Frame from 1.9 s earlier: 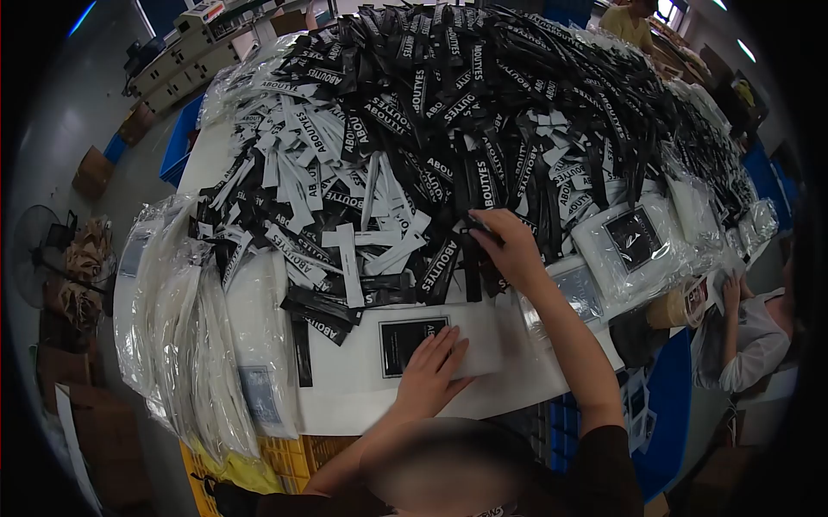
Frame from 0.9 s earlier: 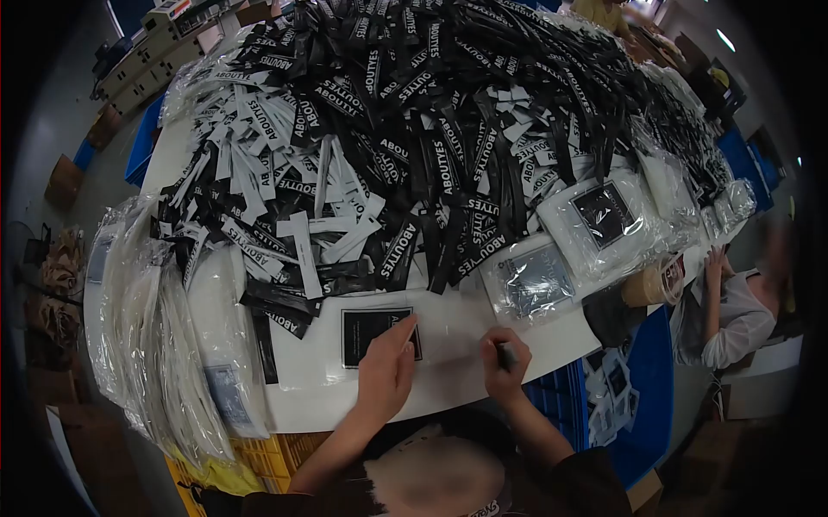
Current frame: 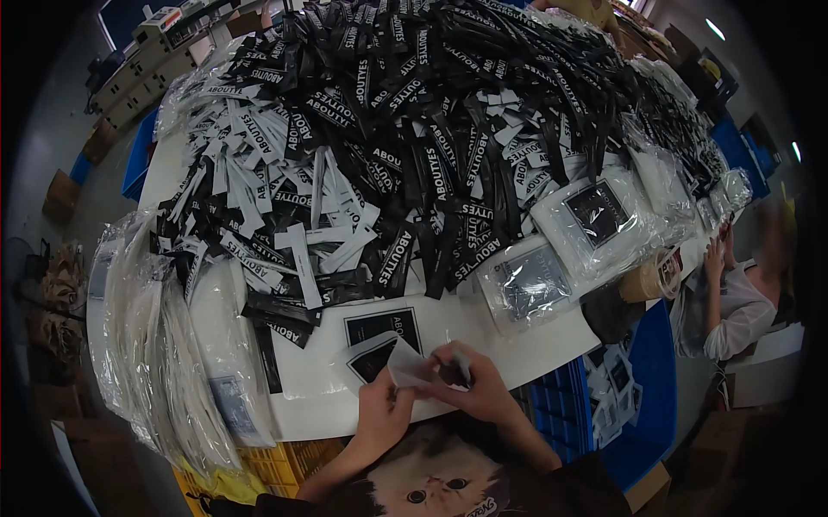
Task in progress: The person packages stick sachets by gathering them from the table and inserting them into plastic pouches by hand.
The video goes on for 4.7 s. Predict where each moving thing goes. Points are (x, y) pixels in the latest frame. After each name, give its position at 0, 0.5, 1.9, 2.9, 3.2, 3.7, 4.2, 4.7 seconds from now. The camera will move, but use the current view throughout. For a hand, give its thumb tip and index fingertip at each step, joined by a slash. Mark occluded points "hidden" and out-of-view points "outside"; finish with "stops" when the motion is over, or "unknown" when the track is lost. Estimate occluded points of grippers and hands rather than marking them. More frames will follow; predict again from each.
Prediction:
frosted plastic pouch with black label: (395, 362) (404, 367) (419, 394) (428, 396) (550, 380) hidden hidden hidden
frosted plastic pouch with black label: (395, 324) (395, 324) (395, 324) (395, 324) (395, 324) (395, 324) (380, 344) (388, 337)
bunch of black and white stick sachets: (453, 371) (443, 379) (440, 375) (444, 388) (555, 373) hidden hidden hidden
bunch of black and white stick sachets: hidden hidden hidden hidden hidden (433, 273) (372, 229) (521, 360)
left hand: (418, 388)/(415, 371) (411, 398)/(406, 388) (399, 381)/(399, 376) (410, 367)/(415, 377) (442, 376)/(439, 370) (434, 369)/(430, 337) (423, 358)/(424, 343) (403, 355)/(402, 336)
right hand: (428, 394)/(426, 365) (449, 384)/(444, 347) (481, 347)/(474, 331) (450, 369)/(441, 369) (565, 354)/(561, 351) (445, 277)/(431, 265) (359, 245)/(376, 239) (500, 343)/(503, 345)

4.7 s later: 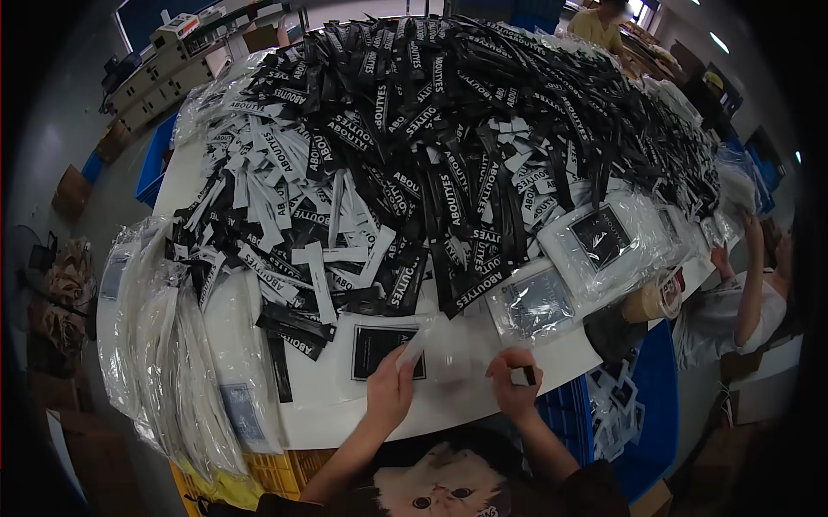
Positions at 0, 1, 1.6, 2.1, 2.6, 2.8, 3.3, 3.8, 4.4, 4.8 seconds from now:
frosted plastic pouch with black label: (404, 350) (402, 386) (388, 382) (434, 385) (447, 393) (450, 397) (453, 398) (446, 405) (446, 402) (451, 400)
bunch of black and white stick sachets: (525, 376) (443, 405) (477, 422) (513, 365) (512, 384) (514, 391) (478, 389) hidden hidden hidden
left hand: (412, 370)/(412, 352) (429, 399)/(426, 388) (452, 454)/(443, 417) (452, 409)/(423, 351) (457, 424)/(438, 357) (462, 432)/(450, 359) (417, 397)/(419, 395) (425, 397)/(426, 392) (432, 411)/(428, 404) (433, 391)/(436, 386)
right hand: (506, 360)/(509, 362) (439, 404)/(436, 370) (451, 440)/(442, 414) (509, 354)/(500, 338) (539, 355)/(520, 351) (543, 368)/(528, 359) (506, 376)/(497, 365) (471, 411)/(459, 416) (452, 399)/(449, 401) (451, 394)/(444, 388)

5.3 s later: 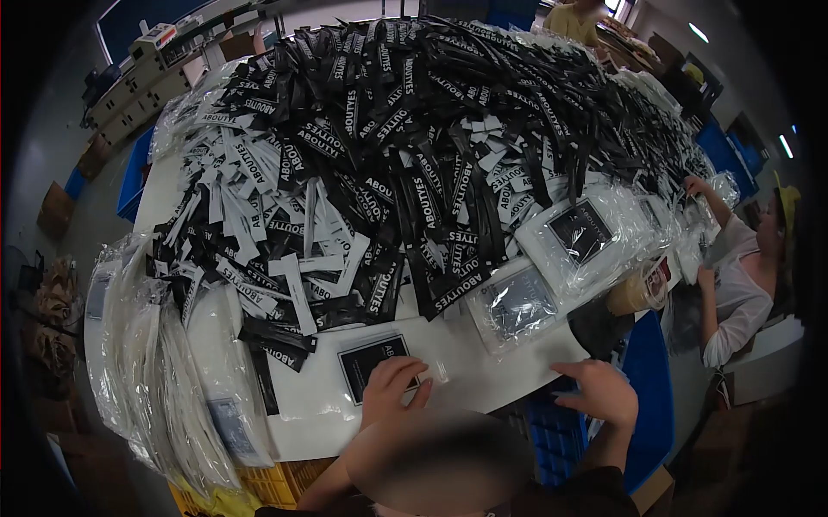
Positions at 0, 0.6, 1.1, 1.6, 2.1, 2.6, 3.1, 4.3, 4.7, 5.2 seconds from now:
frosted plastic pouch with black label: (387, 367) (371, 367) (366, 368) (401, 376) (434, 410) (404, 405) (407, 409) (422, 415) (423, 419) (421, 429)
bunch of black and white stick sachets: hidden (413, 282) (433, 267) (497, 390) (440, 417) (434, 419) (454, 399) (453, 389) (442, 421) hidden
left hand: (431, 386)/(425, 366) (436, 388)/(429, 358) (407, 371)/(400, 352) (433, 396)/(438, 362) (434, 421)/(422, 393) (428, 408)/(420, 395) (430, 420)/(411, 384) (403, 399)/(404, 391) (404, 407)/(407, 401) (412, 416)/(413, 410)
right hand: (560, 395)/(549, 375) (418, 275)/(414, 266) (437, 227)/(444, 243) (473, 374)/(470, 383) (436, 429)/(435, 409) (434, 424)/(425, 380) (438, 416)/(429, 389) (480, 367)/(478, 347) (463, 404)/(447, 402) (438, 415)/(431, 415)

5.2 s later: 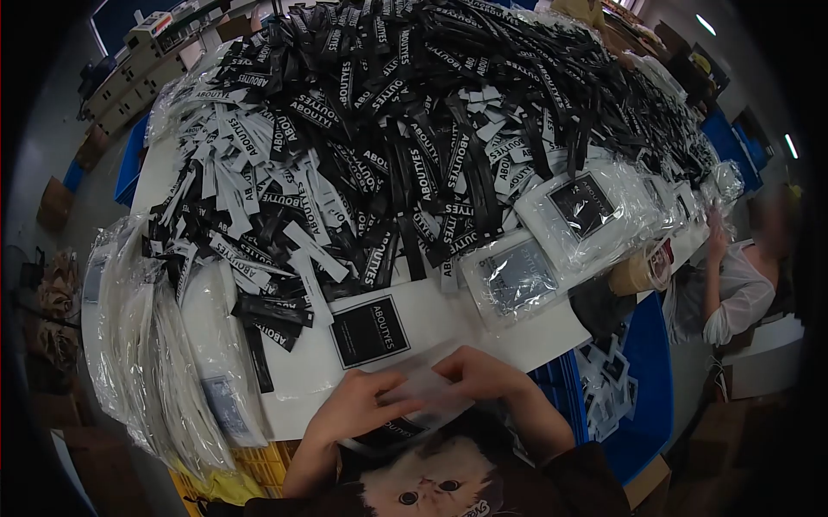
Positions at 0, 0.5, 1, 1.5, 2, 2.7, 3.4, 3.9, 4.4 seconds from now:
frosted plastic pouch with black label: (411, 406) (417, 389) hidden hidden hidden hidden hidden hidden hidden
frosted plastic pouch with black label: (380, 328) (380, 328) (380, 328) (370, 332) (369, 326) (396, 351) (363, 374) (393, 376) (412, 380)
bunch of black and white stick sachets: hidden hidden hidden (437, 251) (493, 331) (480, 352) (425, 388) (481, 356) (472, 359)
left hand: (406, 393)/(407, 387) (407, 370)/(408, 364) (421, 363)/(418, 338) (414, 360)/(409, 334) (380, 345)/(377, 332) (436, 396)/(445, 372) (403, 390)/(399, 378) (449, 401)/(416, 345) (449, 403)/(414, 334)
right hand: (433, 393)/(426, 393) (434, 371)/(433, 369) (566, 363)/(563, 331) (445, 262)/(428, 245) (475, 328)/(491, 298) (463, 350)/(464, 360) (427, 380)/(411, 356) (444, 371)/(446, 361) (463, 344)/(442, 333)

